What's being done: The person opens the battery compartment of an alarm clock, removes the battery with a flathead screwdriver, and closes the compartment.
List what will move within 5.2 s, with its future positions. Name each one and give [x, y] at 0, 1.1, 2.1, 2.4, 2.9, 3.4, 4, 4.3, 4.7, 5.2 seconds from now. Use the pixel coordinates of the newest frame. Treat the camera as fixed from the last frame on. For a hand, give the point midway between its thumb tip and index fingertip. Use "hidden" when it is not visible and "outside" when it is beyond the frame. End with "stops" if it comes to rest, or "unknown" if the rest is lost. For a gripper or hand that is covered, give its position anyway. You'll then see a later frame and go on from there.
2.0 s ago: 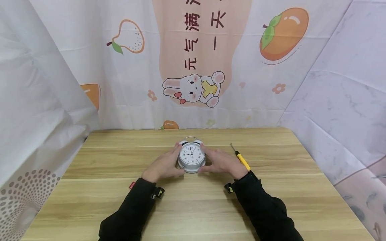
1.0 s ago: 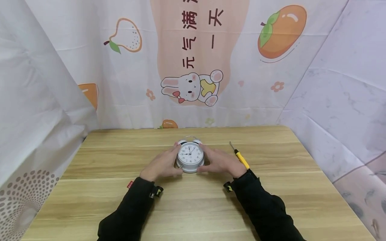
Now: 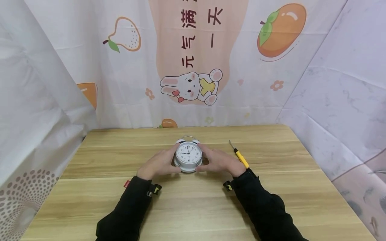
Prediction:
left hand: [183, 157] [183, 157] [185, 157] [186, 156] [187, 155] [189, 154] [187, 154] [187, 153] [186, 151] [186, 149]

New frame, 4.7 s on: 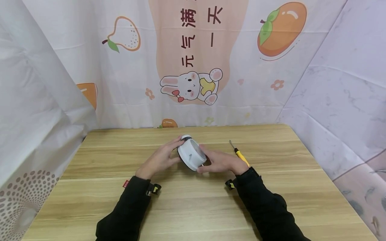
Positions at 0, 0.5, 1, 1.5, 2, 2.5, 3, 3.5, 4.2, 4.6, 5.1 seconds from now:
left hand: [186, 151] [186, 149] [187, 149] [188, 147] [188, 146] [188, 146] [188, 149] [189, 157] [190, 156] stops
right hand: [201, 157] [200, 156] [197, 153] [197, 152] [198, 151] [199, 151] [203, 147] [200, 148] [200, 154] stops

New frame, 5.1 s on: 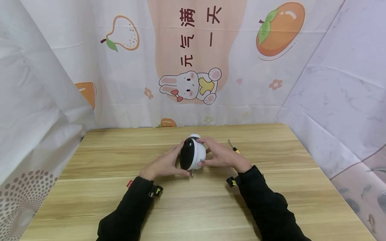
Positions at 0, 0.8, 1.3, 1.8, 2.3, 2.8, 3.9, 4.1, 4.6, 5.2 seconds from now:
right hand: [201, 153] [201, 153] [201, 154] [201, 156] [202, 158] [204, 161] [204, 161] [204, 162] [205, 163] [207, 157]

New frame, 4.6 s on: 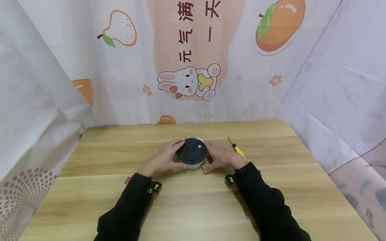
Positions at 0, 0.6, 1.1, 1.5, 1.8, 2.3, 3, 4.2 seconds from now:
right hand: [204, 160] [206, 154] [203, 151] [198, 153] [195, 157] stops

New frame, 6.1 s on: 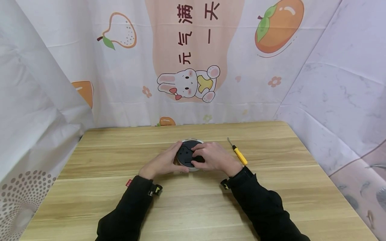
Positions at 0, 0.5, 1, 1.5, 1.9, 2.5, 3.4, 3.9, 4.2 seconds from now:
black battery cover: [191, 161] [191, 161] [191, 160] [191, 159] [192, 158] [192, 156] [199, 149] [211, 143] [215, 145]
right hand: [195, 161] [196, 162] [195, 162] [195, 160] [193, 158] [194, 156] [201, 150] [215, 142] [221, 144]

